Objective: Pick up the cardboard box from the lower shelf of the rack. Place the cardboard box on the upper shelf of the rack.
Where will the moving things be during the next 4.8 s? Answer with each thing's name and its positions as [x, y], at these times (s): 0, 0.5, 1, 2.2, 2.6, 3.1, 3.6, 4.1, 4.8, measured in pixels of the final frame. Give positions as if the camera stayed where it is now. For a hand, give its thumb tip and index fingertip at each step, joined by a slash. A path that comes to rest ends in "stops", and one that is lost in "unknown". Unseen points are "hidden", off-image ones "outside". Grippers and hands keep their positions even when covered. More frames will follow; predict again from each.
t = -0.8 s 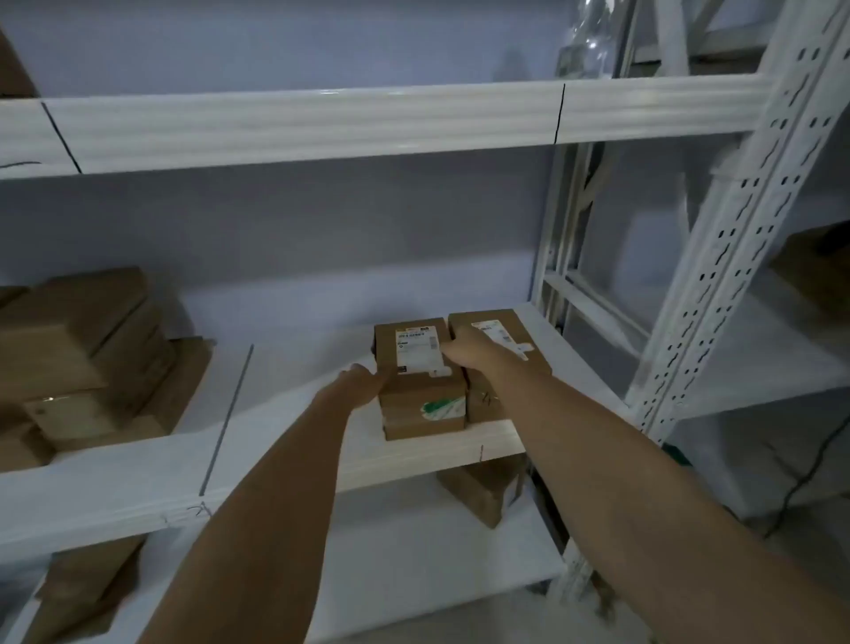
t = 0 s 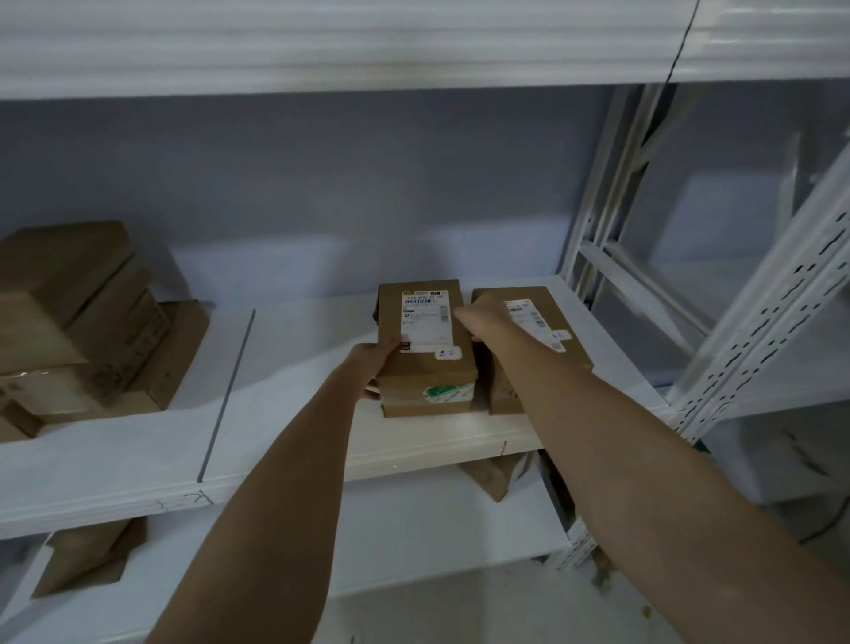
cardboard box with green-striped tape: [425, 345] [378, 326] [294, 352] outside hidden hidden hidden hidden hidden
left hand: [404, 336]/[392, 356] [351, 324]/[341, 337] [273, 362]/[247, 361] outside unknown
right hand: [453, 314]/[458, 318] [404, 312]/[419, 290] [329, 342]/[340, 322] outside unknown

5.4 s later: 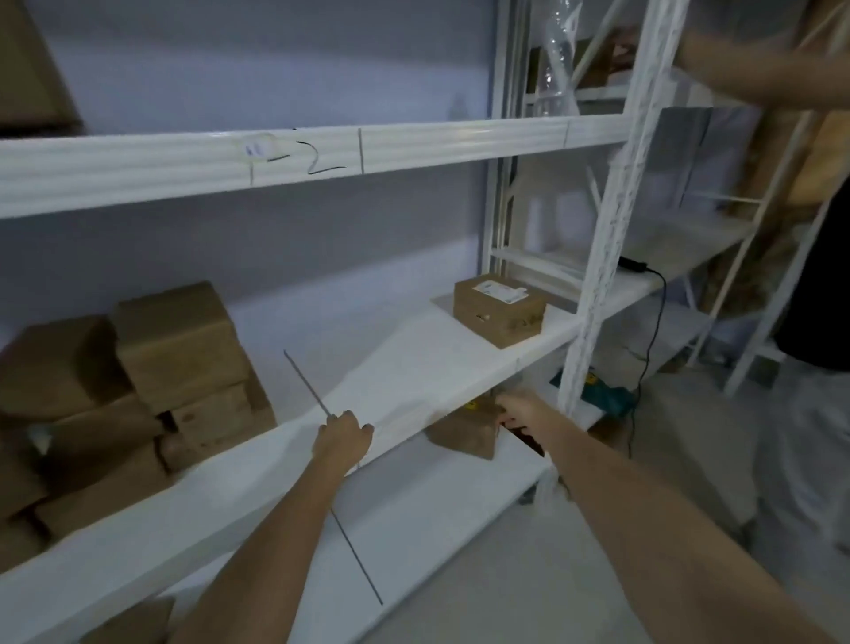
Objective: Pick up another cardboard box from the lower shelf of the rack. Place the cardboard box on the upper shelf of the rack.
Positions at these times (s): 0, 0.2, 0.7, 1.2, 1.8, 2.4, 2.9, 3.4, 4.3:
cardboard box with white label and handwriting: [499, 309] [499, 309] [499, 309] [499, 309] [483, 308] [482, 308] [446, 336] [389, 391] [170, 150]
left hand: [361, 425]/[347, 430] [433, 409]/[422, 419] [484, 338]/[464, 349] [481, 294]/[460, 313] [484, 290]/[470, 312] [486, 295]/[475, 311] [467, 323]/[434, 339] [398, 390]/[376, 411] [116, 186]/[95, 189]
right hand: [491, 396]/[495, 401] [543, 370]/[544, 381] [563, 323]/[561, 331] [538, 280]/[536, 286] [512, 280]/[503, 296] [520, 283]/[512, 294] [489, 312]/[477, 316] [446, 378]/[429, 372] [332, 186]/[298, 131]

